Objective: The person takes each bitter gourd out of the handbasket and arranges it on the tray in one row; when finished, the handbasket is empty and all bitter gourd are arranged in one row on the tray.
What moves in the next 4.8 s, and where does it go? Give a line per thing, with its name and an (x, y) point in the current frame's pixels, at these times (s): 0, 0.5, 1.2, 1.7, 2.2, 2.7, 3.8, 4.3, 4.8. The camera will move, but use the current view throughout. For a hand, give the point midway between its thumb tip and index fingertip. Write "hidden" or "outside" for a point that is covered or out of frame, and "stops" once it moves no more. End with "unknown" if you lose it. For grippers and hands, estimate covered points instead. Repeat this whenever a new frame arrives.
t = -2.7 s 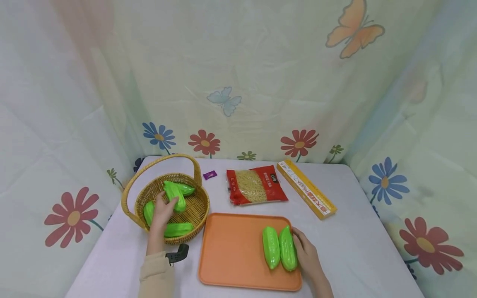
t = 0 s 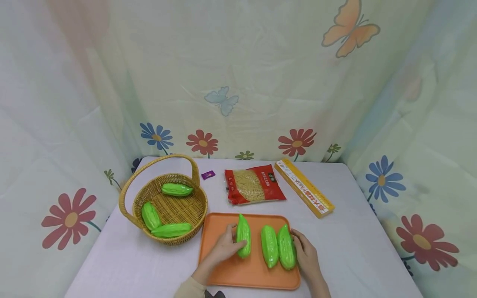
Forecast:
green bitter gourd: (244, 237) (253, 240) stops
left hand: (253, 233) (262, 236) (265, 237) (263, 239) (261, 238) (248, 227) (199, 189) (181, 182) (175, 182)

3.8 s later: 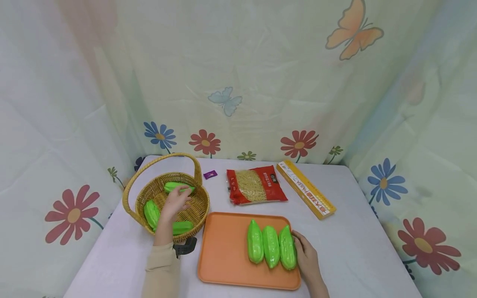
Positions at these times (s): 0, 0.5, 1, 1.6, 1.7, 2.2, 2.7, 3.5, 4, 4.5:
green bitter gourd: (179, 187) (179, 187) (179, 187) (180, 188) (180, 189) (182, 187) (182, 186) (178, 185) (186, 188) (199, 193)
left hand: (201, 187) (183, 180) (177, 181) (176, 187) (177, 187) (179, 185) (180, 185) (179, 182) (188, 182) (202, 185)

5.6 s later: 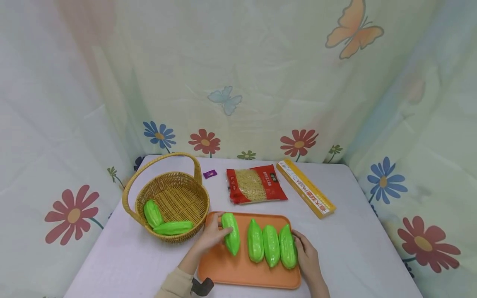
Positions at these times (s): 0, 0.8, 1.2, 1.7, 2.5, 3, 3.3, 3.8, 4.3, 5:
green bitter gourd: (231, 233) (240, 244) (238, 242) (241, 243) stops
left hand: (239, 220) (249, 231) (248, 230) (248, 231) (248, 233) (246, 231) (242, 226) (227, 217) (206, 209) (174, 201)

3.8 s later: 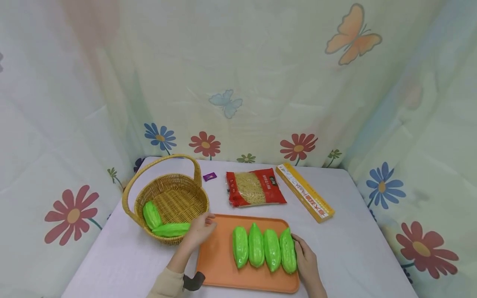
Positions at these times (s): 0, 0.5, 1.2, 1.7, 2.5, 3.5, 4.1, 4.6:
green bitter gourd: (152, 216) (152, 216) (152, 216) (152, 216) (158, 219) (168, 212) stops
left hand: (226, 220) (206, 211) (174, 203) (168, 198) (166, 198) (177, 202) stops

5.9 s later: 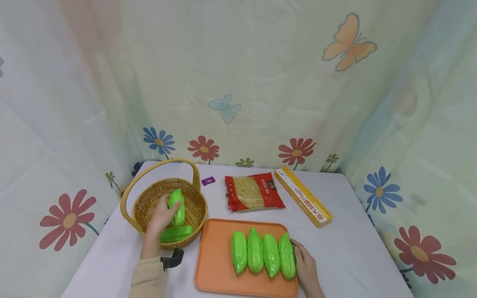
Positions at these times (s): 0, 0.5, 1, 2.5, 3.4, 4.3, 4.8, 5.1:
green bitter gourd: (177, 207) (184, 213) (196, 218) (218, 246) (223, 251) stops
left hand: (185, 198) (193, 201) (204, 206) (232, 232) (234, 239) (234, 238) (228, 235) (219, 233)

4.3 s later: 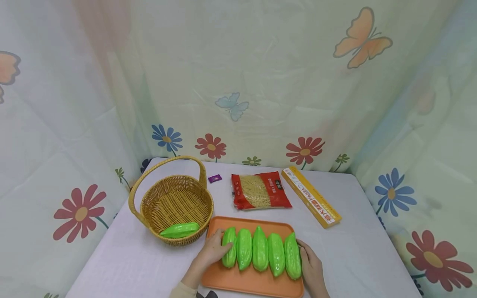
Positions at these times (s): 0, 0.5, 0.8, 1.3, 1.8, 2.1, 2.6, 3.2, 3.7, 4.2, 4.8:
green bitter gourd: (180, 230) (180, 230) (180, 230) (180, 230) (180, 230) (180, 230) (180, 230) (184, 231) (185, 230) (186, 228) (186, 222)
left hand: (239, 237) (233, 233) (224, 231) (206, 222) (191, 219) (185, 216) (186, 220) (189, 220) (190, 215) (191, 221) (192, 214)

